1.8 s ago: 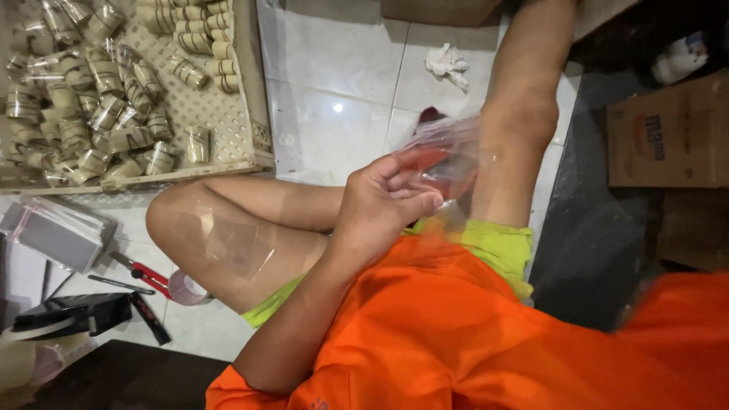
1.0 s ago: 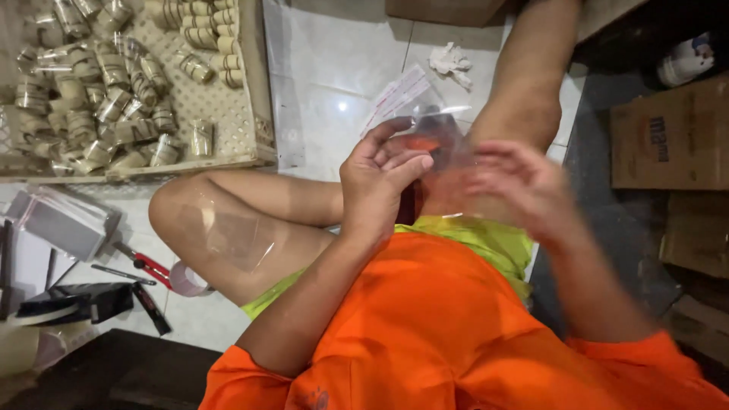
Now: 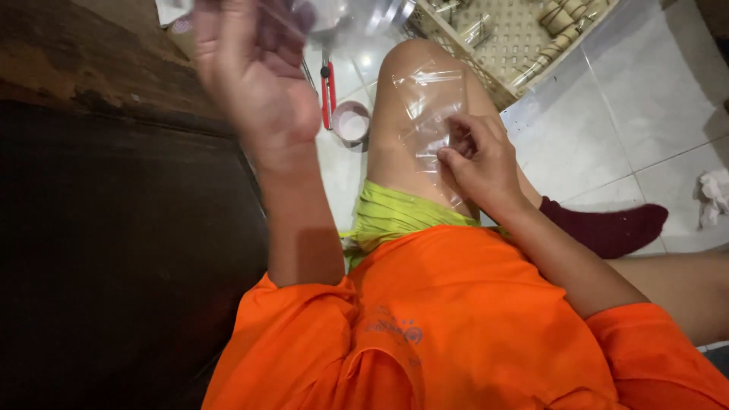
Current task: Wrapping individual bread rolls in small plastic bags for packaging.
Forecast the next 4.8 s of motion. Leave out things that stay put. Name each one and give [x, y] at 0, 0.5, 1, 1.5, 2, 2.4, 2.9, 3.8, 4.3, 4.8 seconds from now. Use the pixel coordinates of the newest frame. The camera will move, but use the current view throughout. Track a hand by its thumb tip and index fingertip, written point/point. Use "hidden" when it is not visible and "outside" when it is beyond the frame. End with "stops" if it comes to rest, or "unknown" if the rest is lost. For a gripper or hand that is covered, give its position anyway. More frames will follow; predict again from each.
bunch of clear plastic bags: [290, 23] [615, 127] [692, 193] [726, 232] [716, 245] [728, 249] outside outside outside outside
small clear plastic bag: [439, 142] [459, 141] stops
left hand: outside [619, 135]/[613, 123] [683, 203]/[679, 181] [687, 251]/[710, 238] [687, 262]/[708, 245] [676, 274]/[721, 259] [689, 269]/outside outside outside outside
right hand: [448, 154]/[450, 123] [625, 142]/[635, 131] [694, 208]/outside outside outside outside unknown

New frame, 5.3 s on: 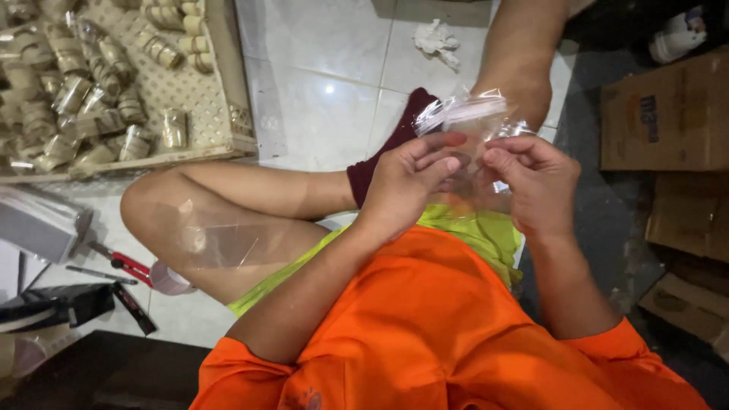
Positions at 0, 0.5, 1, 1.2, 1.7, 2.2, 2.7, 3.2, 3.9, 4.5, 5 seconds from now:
bunch of clear plastic bags: [461, 142] [445, 146] [452, 155] [450, 157] [451, 166] [439, 164] [455, 188] [457, 204] [469, 230] [458, 204] [470, 211]
left hand: [454, 162]/[456, 136] [442, 157]/[446, 131] [443, 171]/[442, 135] [447, 187]/[447, 140] [438, 192]/[439, 163] [439, 202]/[448, 183] [436, 204]/[452, 160] [440, 214]/[461, 170] [450, 236]/[474, 166] [445, 218]/[466, 150] [461, 221]/[490, 136]
right hand: [485, 151]/[493, 139] [481, 165]/[490, 129] [491, 182]/[478, 141] [489, 183]/[473, 138] [473, 168]/[487, 132] [440, 178]/[445, 172] [500, 164]/[488, 136] [589, 77]/[587, 76] [478, 173]/[476, 163] [650, 104]/[646, 93] unknown

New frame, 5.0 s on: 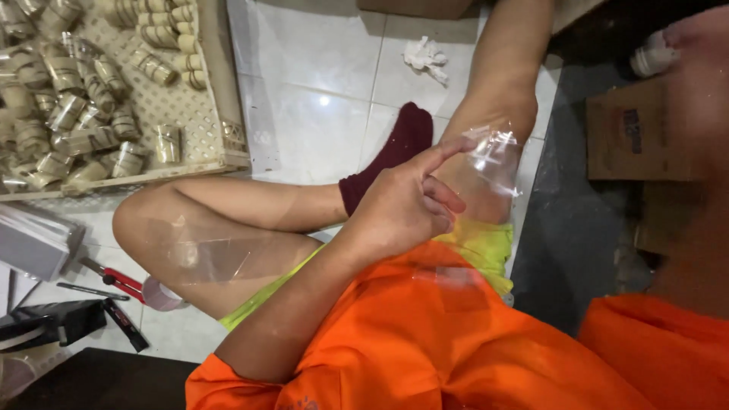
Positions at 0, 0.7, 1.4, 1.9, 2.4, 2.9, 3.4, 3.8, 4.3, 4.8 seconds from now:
bunch of clear plastic bags: [453, 216] [469, 203] [462, 189] [443, 185] [257, 167] [24, 337] outside outside outside [46, 209]
small clear plastic bag: hidden hidden hidden hidden [380, 171] [231, 150] [264, 262] [284, 244] stops
left hand: [445, 226]/[471, 145] [445, 218]/[485, 145] [438, 206]/[445, 109] [417, 193]/[410, 97] [309, 180]/[248, 115] outside outside outside outside [17, 201]/[19, 180]

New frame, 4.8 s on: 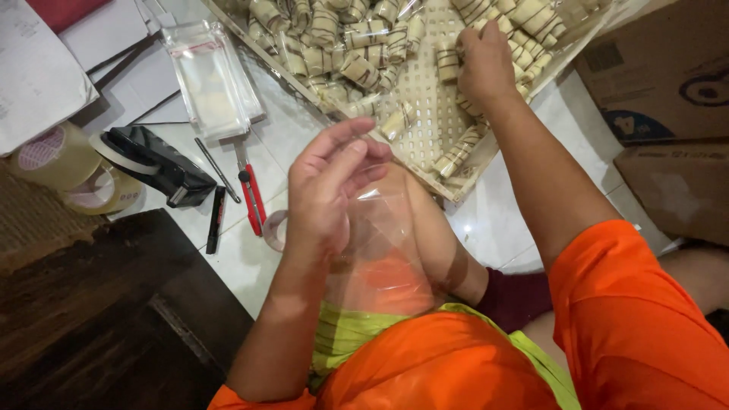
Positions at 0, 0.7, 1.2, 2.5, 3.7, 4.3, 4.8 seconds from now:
bunch of clear plastic bags: [364, 171] [421, 192] [444, 254] [464, 283] [465, 273] [471, 265] [453, 249]
striped bread roll: hidden [512, 139] [497, 255] [477, 277] [468, 275] [471, 269] [453, 250]
left hand: [357, 147]/[366, 123] [401, 181]/[410, 155] [430, 213]/[455, 195] [465, 268]/[476, 235] [465, 258]/[462, 236] [486, 297]/[473, 244] [462, 258]/[451, 224]
right hand: [470, 62]/[461, 45] [535, 145]/[497, 102] [498, 260]/[507, 190] [499, 283]/[519, 278] [465, 284]/[484, 256] [472, 265]/[494, 225] [460, 253]/[460, 211]

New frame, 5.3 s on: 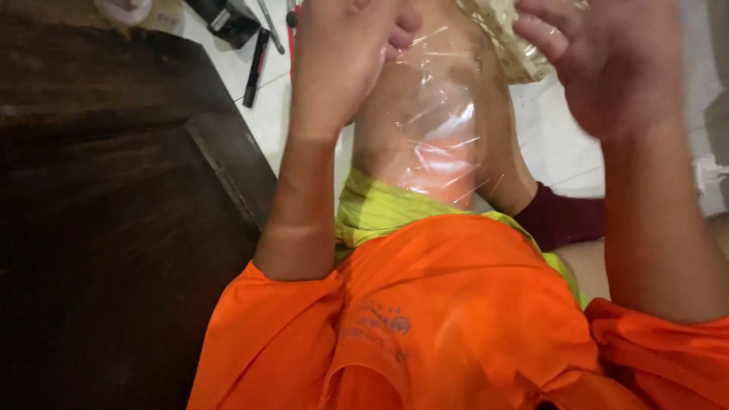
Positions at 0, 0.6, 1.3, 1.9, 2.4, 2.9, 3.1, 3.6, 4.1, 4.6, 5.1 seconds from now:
small clear plastic bag: [442, 169] [418, 166] [504, 34] [461, 31] [493, 63] [507, 70] [516, 57] [528, 62] [530, 66] [531, 69] [535, 74]
striped bread roll: hidden hidden hidden outside outside [565, 53] [565, 59] [561, 54] [551, 61] [549, 62] [559, 59]
left hand: outside/[411, 18] outside/[411, 14] [488, 14]/outside outside outside [510, 19]/[533, 1] [517, 15]/outside [540, 31]/[555, 4] [546, 34]/[547, 19] [546, 34]/[545, 33] [553, 24]/[561, 32]

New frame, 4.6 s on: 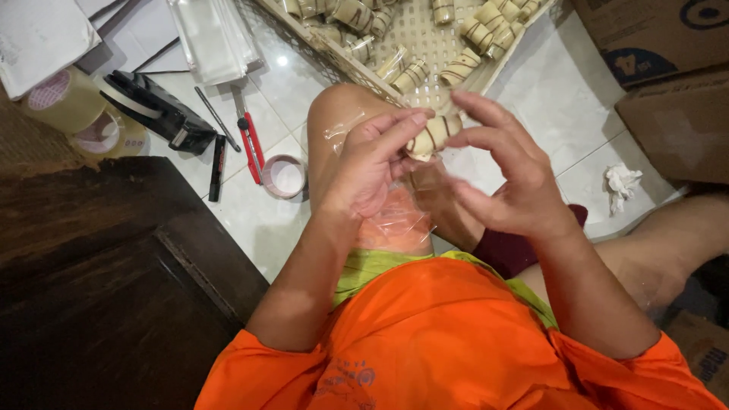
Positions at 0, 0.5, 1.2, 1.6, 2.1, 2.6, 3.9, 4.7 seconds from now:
small clear plastic bag: [433, 137] [432, 142] [433, 138] [437, 144] [441, 147] [451, 149] [425, 144] hidden
striped bread roll: [433, 136] [432, 136] [433, 146] [434, 148] [440, 149] [448, 152] [424, 145] hidden
left hand: [421, 119]/[426, 114] [418, 115]/[433, 115] [431, 132]/[428, 110] [444, 144]/[439, 126] [455, 151]/[442, 128] [445, 150]/[437, 132] [393, 129]/[389, 122] [260, 101]/[280, 116]
right hand: [444, 168]/[451, 147] [457, 147]/[465, 140] [438, 157]/[459, 156] [442, 146]/[473, 126] [451, 150]/[457, 133] [451, 172]/[483, 155] [425, 162]/[424, 131] [352, 239]/[348, 212]

